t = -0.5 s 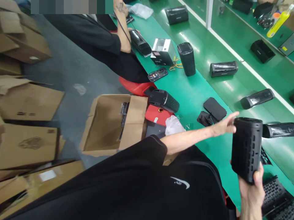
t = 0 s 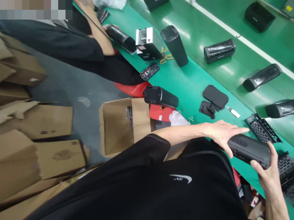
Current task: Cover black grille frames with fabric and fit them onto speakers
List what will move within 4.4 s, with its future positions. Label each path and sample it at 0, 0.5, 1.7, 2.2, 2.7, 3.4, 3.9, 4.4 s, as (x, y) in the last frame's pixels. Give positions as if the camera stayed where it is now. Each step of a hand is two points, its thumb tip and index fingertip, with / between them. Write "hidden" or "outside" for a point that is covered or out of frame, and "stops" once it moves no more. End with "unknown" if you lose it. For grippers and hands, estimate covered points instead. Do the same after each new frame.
black portable speaker: (249, 151) (237, 158) (229, 156) (241, 151) hidden hidden hidden hidden
black fabric piece: (207, 109) (207, 109) (207, 109) (207, 109) (207, 109) (212, 113) (227, 126) (256, 143)
left hand: (230, 155)/(247, 130) (222, 151)/(226, 135) (227, 136)/(222, 135) (237, 133)/(235, 124) (206, 118)/(204, 119) (211, 115)/(211, 116) (209, 111)/(212, 110) (252, 136)/(251, 136)

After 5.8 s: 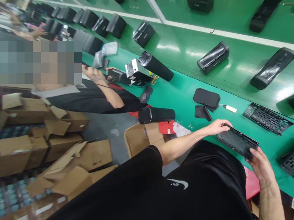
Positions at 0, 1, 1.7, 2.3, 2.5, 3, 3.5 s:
left hand: (232, 130)/(231, 128) (231, 128)/(233, 127) (228, 134)/(232, 125) (224, 137)/(232, 124) (224, 137)/(232, 123) (225, 135)/(232, 122) (225, 134)/(232, 122)
right hand: (250, 148)/(253, 147) (254, 148)/(254, 148) (255, 148)/(253, 148) (256, 147)/(254, 150) (257, 148)/(255, 151) (258, 147)/(255, 149) (257, 146)/(258, 150)

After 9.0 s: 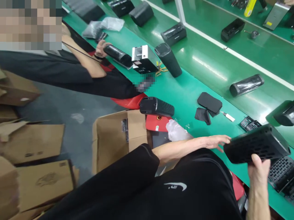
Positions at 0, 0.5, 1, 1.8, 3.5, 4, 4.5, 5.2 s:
black portable speaker: (255, 145) (238, 158) (229, 160) (230, 160) (238, 108) (238, 95) (238, 83) (238, 83)
black perforated grille frame: (261, 132) (261, 132) (261, 132) (261, 132) (261, 132) (265, 137) (232, 145) (231, 145)
black fabric piece: (201, 115) (201, 115) (201, 115) (201, 115) (201, 115) (201, 115) (201, 115) (216, 125)
left hand: (231, 140)/(232, 138) (226, 154)/(231, 133) (219, 154)/(220, 138) (218, 153)/(221, 137) (245, 105)/(228, 93) unknown
right hand: (251, 153)/(259, 141) (240, 172)/(255, 153) (238, 179)/(248, 165) (237, 176)/(246, 162) (243, 128)/(248, 123) (276, 138)/(272, 138) (233, 143)/(234, 142) (224, 130)/(226, 132)

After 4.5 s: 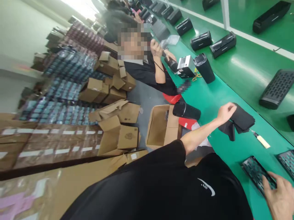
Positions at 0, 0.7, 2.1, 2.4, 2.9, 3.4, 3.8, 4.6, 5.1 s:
black perforated grille frame: (287, 161) (287, 161) (287, 161) (287, 161) (292, 166) outside outside stops
black fabric piece: (226, 128) (241, 144) (289, 180) outside (292, 168) outside outside stops
left hand: (230, 113)/(229, 114) (234, 136)/(232, 132) (285, 165)/(286, 165) outside (283, 148)/(282, 146) (284, 157)/(283, 152) (279, 164)/(284, 155) (279, 163)/(288, 156) (281, 166)/(290, 156)
right hand: (259, 172)/(262, 171) (250, 153)/(254, 155) outside outside outside outside outside outside outside

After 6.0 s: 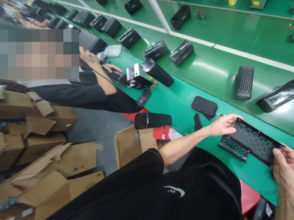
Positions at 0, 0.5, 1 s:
right hand: (273, 148)/(280, 149) (273, 148)/(279, 148) (267, 146)/(272, 146)

